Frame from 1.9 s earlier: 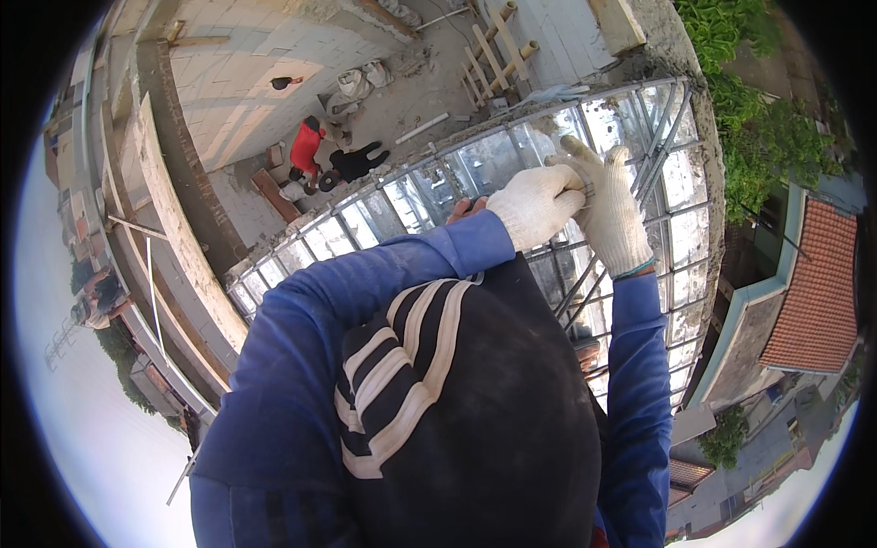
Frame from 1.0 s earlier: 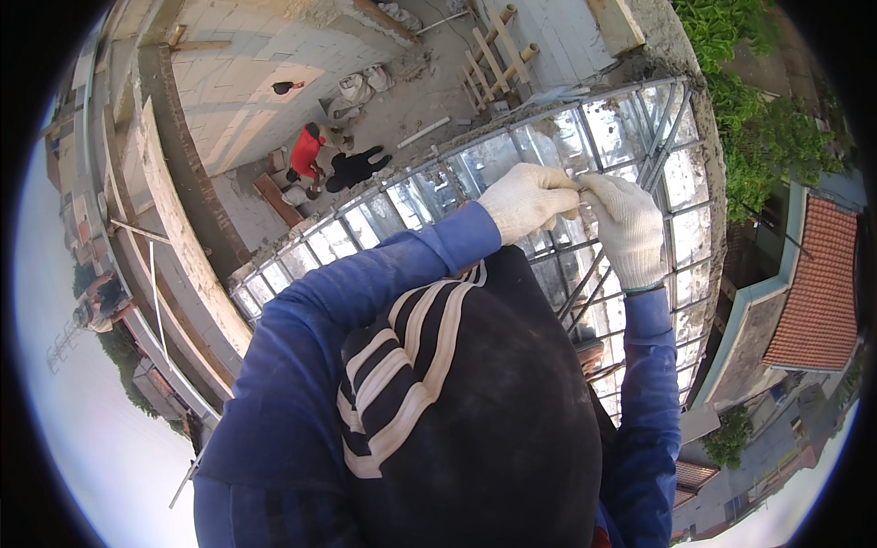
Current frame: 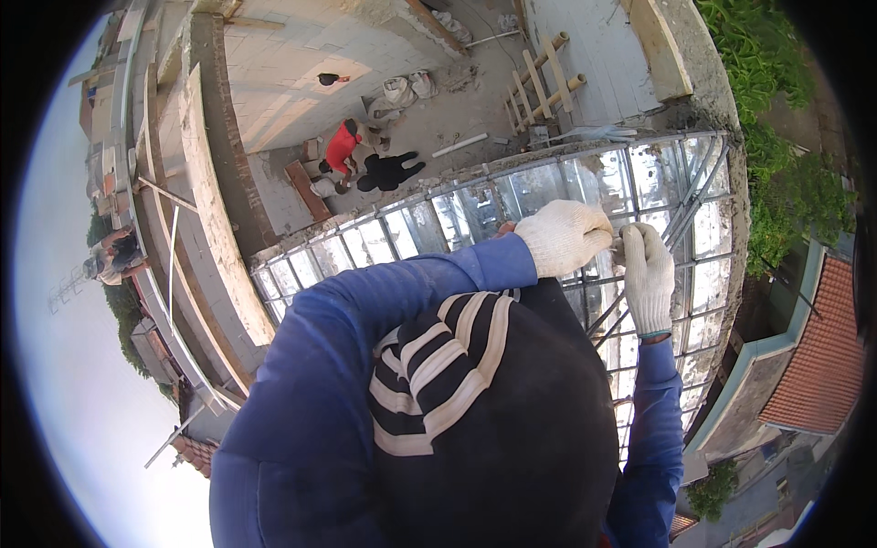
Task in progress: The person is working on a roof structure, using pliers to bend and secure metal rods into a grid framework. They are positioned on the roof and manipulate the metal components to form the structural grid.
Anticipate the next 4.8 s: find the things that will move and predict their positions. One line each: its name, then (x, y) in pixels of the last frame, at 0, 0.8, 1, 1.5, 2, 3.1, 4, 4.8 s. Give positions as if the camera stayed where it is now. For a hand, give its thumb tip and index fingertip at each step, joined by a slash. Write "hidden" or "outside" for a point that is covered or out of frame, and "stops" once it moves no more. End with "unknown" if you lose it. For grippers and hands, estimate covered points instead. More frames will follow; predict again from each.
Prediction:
left hand: (612, 237)/(609, 237) (622, 232)/(617, 229) (623, 237)/(618, 235) (623, 234)/(621, 230) (642, 239)/(638, 241) (645, 260)/(639, 254) (646, 262)/(635, 271) (630, 251)/(623, 267)
right hand: (634, 233)/(628, 230) (650, 231)/(653, 217) (650, 236)/(648, 234) (658, 230)/(650, 227) (670, 233)/(673, 222) (688, 249)/(682, 263) (683, 274)/(659, 272) (661, 255)/(654, 244)

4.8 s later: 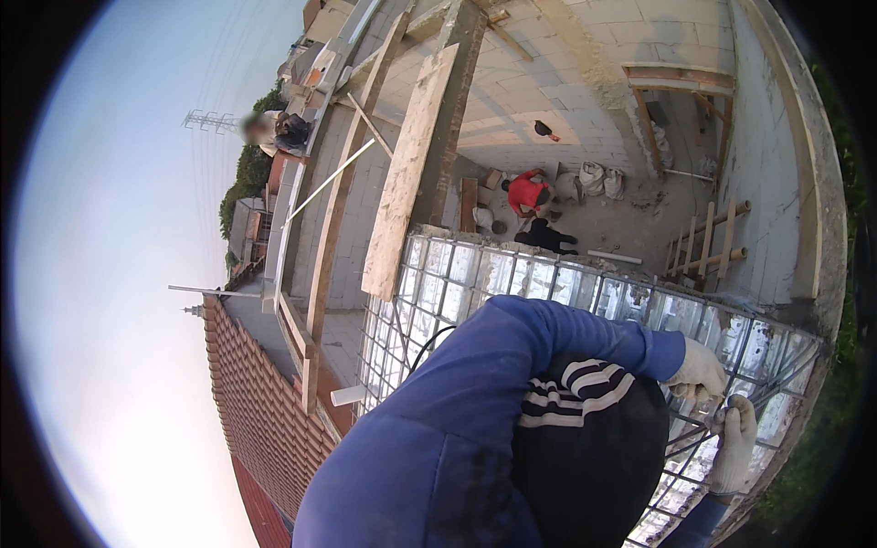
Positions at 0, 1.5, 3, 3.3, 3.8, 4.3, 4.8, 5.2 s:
small bunch of thin tie wires: hidden (728, 415) (734, 439) (734, 435) (733, 430) (732, 425) (746, 417) (720, 419)
left hand: (715, 395)/(703, 406) (733, 415)/(733, 410) (728, 444)/(726, 443) (705, 447)/(703, 441) (710, 458)/(710, 450) (727, 422)/(732, 417) (742, 412)/(745, 412) (721, 412)/(723, 408)
right hand: (733, 414)/(732, 403) (716, 477)/(725, 466) (751, 482)/(759, 470) (733, 481)/(731, 478) (728, 482)/(729, 480) (732, 493)/(732, 496) (688, 478)/(694, 474) (729, 489)/(731, 486)

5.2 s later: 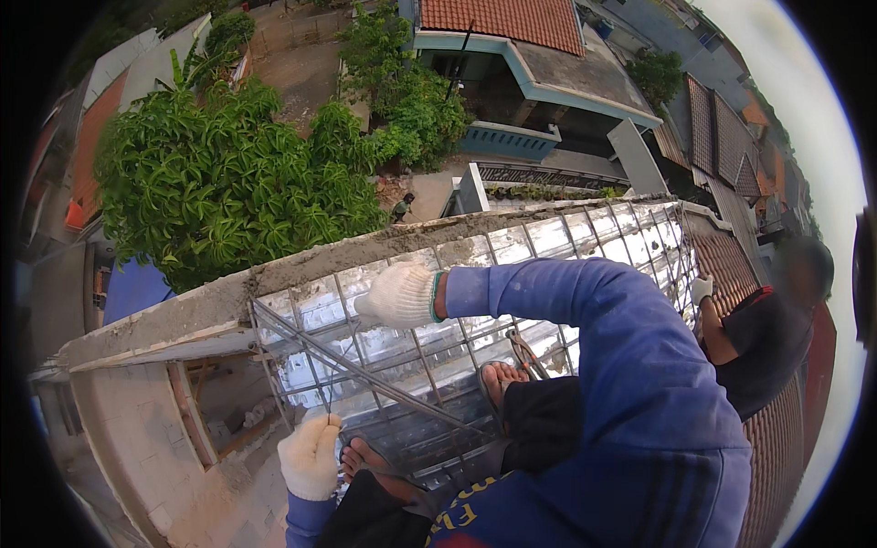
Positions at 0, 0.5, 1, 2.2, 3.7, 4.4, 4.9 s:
small bunch of thin tie wires: (329, 416) (297, 413) (304, 417) (335, 413) (357, 404) (345, 393) (325, 405)
left hand: (321, 427)/(322, 420) (287, 423)/(290, 416) (301, 429)/(311, 426) (334, 418)/(336, 411) (358, 412)/(369, 408) (352, 402)/(358, 398) (327, 418)/(330, 407)
right hand: (375, 324)/(376, 316) (366, 266)/(371, 265) (375, 329)/(355, 284) (375, 394)/(372, 388) (385, 382)/(383, 373) (412, 427)/(392, 414) (338, 335)/(352, 339)

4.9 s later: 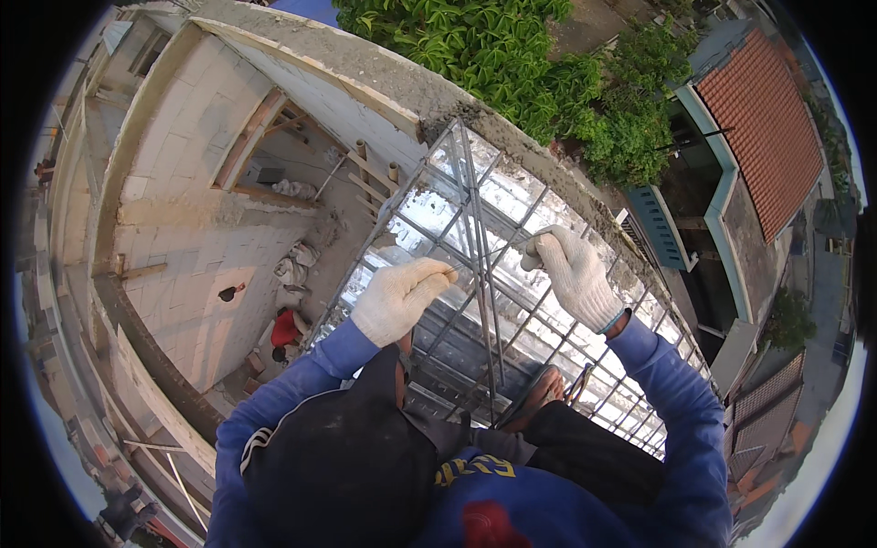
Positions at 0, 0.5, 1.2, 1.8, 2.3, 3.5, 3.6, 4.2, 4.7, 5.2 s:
small bunch of thin tie wires: (452, 273) (430, 214) (372, 195) (369, 203) (465, 288) hidden hidden (423, 326) (418, 353) (459, 318)
bent strand of tie wire: hidden hidden (378, 208) (422, 271) (482, 301) (499, 293) (502, 296) (524, 327) (541, 293) (586, 326)
left hand: (444, 285)/(450, 277) (429, 230)/(429, 222) (334, 166)/(358, 171) (360, 181)/(388, 198) (488, 331)/(462, 300) (481, 289)/(481, 319) (483, 296)/(478, 322) (419, 321)/(404, 336) (413, 351)/(410, 353) (461, 320)/(459, 309)
right hand: (540, 244)/(534, 254) (481, 368)/(477, 359) (430, 283)/(439, 264) (427, 295)/(449, 297) (473, 319)/(491, 309) (494, 282)/(512, 312) (488, 301)/(513, 314) (529, 330)/(536, 325) (578, 265)/(563, 242) (658, 227)/(637, 225)

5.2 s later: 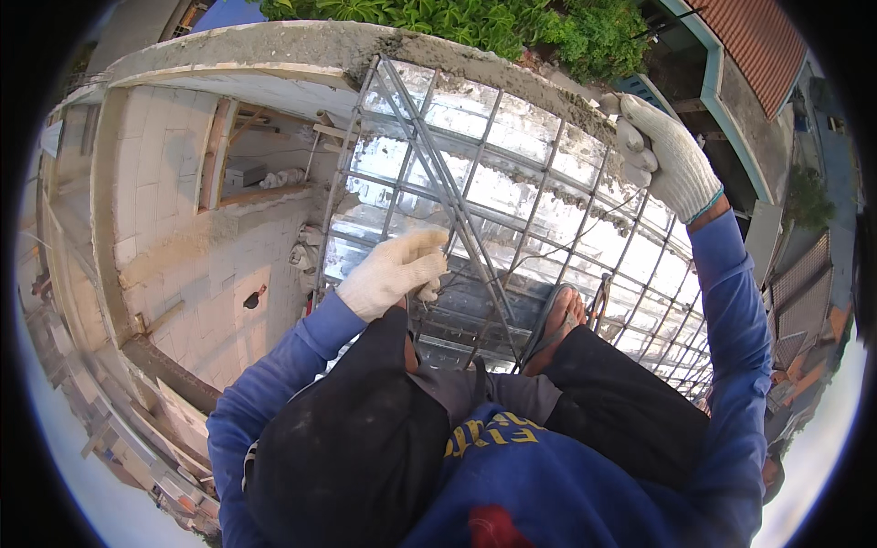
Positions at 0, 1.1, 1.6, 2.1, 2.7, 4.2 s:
bent strand of tie wire: (582, 233) (563, 191) (505, 205) (494, 197) (511, 207) hidden
left hand: (438, 263)/(438, 250) (471, 216)/(443, 222) (464, 217)/(443, 228) (464, 218)/(445, 224) (453, 176)/(424, 214) (468, 235)/(445, 233)
right hand: (635, 99)/(609, 103) (583, 179)/(567, 190) (518, 199)/(516, 198) (509, 194)/(503, 196) (523, 209)/(518, 212) (481, 271)/(484, 252)

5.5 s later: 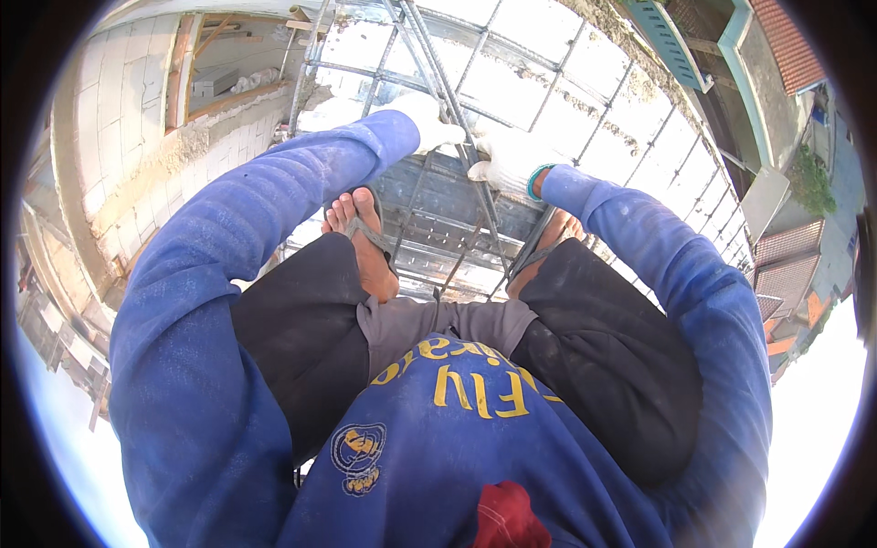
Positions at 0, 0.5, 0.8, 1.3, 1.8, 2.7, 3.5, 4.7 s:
small bunch of thin tie wires: hidden hidden hidden hidden (461, 142) (379, 107) (441, 117) hidden
bent strand of tie wire: hidden hidden hidden hidden (487, 143) (482, 118) (469, 132) (464, 127)
left hand: (463, 137)/(435, 137) (470, 137)/(451, 134) (468, 138)/(452, 133) (467, 138)/(443, 136) (461, 129)/(452, 137) (380, 118)/(383, 112) (438, 127)/(451, 121) (446, 110)/(452, 105)
right hand: (473, 179)/(476, 153) (477, 171)/(485, 155) (478, 173)/(487, 159) (475, 176)/(476, 159) (499, 136)/(502, 137) (510, 116)/(505, 115) (486, 138)/(491, 133) (471, 135)/(480, 127)

